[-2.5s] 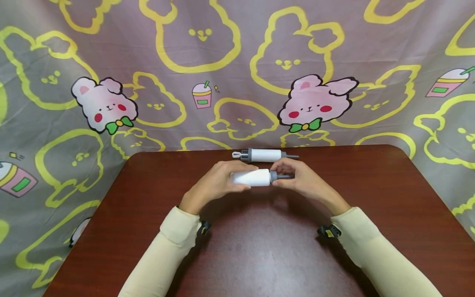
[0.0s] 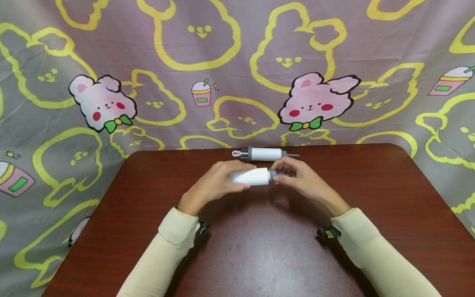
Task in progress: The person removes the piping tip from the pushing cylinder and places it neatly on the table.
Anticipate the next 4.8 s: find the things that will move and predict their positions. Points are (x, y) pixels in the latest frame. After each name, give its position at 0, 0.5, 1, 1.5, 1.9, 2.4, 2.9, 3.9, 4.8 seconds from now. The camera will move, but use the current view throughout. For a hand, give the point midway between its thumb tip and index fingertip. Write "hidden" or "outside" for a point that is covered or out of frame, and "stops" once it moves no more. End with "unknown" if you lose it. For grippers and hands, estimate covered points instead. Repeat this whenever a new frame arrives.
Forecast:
white piping syringe cylinder: (248, 177) (247, 177) (241, 176) (230, 176) (223, 176) (218, 177) (216, 176) stops
left hand: (252, 179) (251, 179) (245, 178) (235, 178) (227, 178) (222, 179) (220, 179) (219, 178) (226, 174)

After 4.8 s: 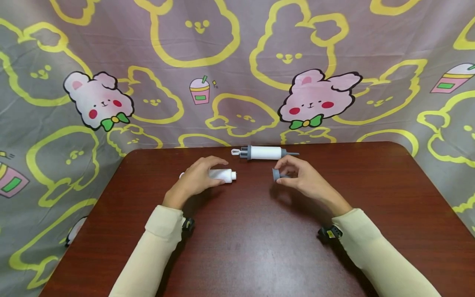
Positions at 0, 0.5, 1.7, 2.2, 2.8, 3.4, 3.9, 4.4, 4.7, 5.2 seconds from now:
gray narrow piping tip: (285, 175) (285, 174) hidden hidden (280, 175) (279, 175) (277, 175) (266, 172) stops
left hand: (225, 173) (241, 169) (270, 174) stops

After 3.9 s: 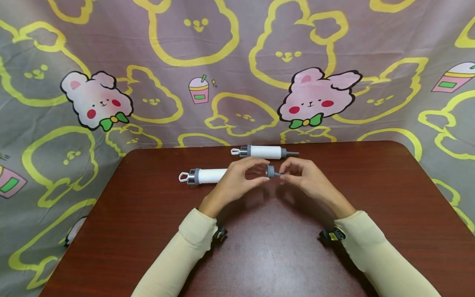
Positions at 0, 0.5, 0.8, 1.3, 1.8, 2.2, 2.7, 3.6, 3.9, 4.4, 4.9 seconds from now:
gray narrow piping tip: (277, 174) (266, 172) (266, 172) (265, 171) (265, 171) (265, 170) (266, 171) (269, 171) (271, 173) (273, 175) (275, 175)
gray screw ring collar: (271, 172) (272, 172) (272, 172) (271, 171) (272, 170) (272, 169) (272, 168) (280, 167) (285, 166) (291, 168) (293, 170)
right hand: (281, 176) (278, 176) (277, 176) (276, 174) (273, 171) (272, 170) (272, 169) (280, 167) (285, 166) (291, 167) (294, 169)

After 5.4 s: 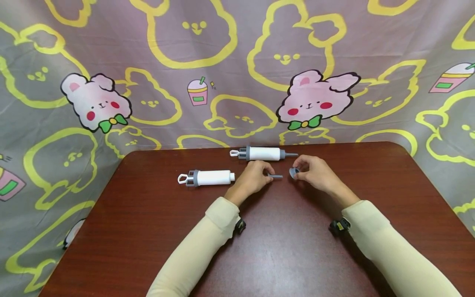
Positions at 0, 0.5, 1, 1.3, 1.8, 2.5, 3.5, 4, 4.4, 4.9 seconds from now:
left hand: (273, 177) (275, 176) (276, 179) (275, 179) (275, 180) (275, 180) (275, 179) (274, 173) (270, 162) (266, 155)
right hand: (294, 173) (295, 173) (294, 175) (294, 176) (294, 178) (294, 178) (294, 174) (293, 167) (289, 161) (286, 156)

